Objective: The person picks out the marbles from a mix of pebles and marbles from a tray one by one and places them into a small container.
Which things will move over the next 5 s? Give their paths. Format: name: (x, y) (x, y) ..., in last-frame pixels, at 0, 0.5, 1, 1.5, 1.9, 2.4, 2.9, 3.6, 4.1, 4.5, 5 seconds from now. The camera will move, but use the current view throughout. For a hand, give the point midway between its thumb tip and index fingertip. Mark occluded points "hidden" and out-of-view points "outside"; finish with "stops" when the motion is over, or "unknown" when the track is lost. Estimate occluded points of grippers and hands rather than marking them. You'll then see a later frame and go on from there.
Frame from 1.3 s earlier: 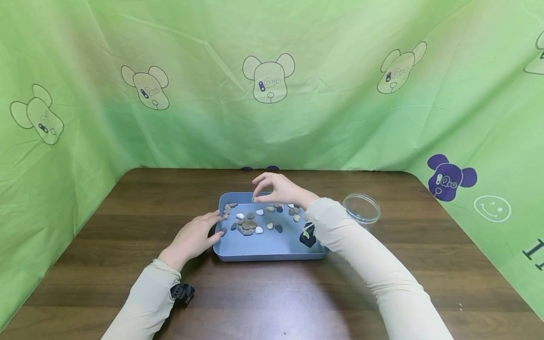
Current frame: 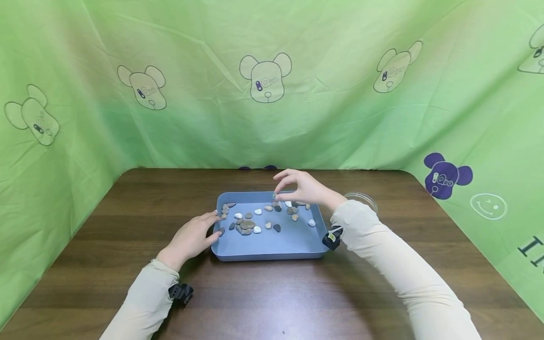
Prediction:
small green glass marble: (275, 196) (288, 196) (305, 195) (317, 196) (327, 198) (341, 198) (349, 200) (358, 199) (361, 198) hidden hidden
right hand: (290, 197) (303, 197) (321, 198) (333, 198) (344, 199) (357, 199) (366, 200) (375, 200) stops

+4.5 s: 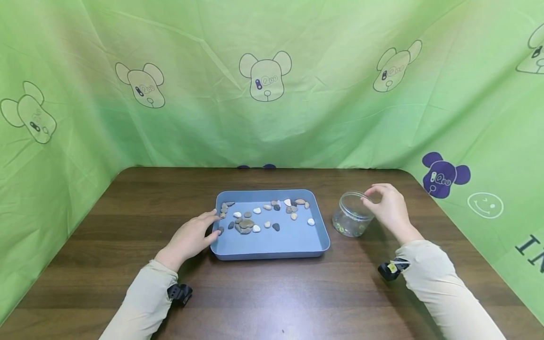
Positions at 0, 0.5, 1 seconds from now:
right hand: (379, 197) (375, 195) (365, 193)

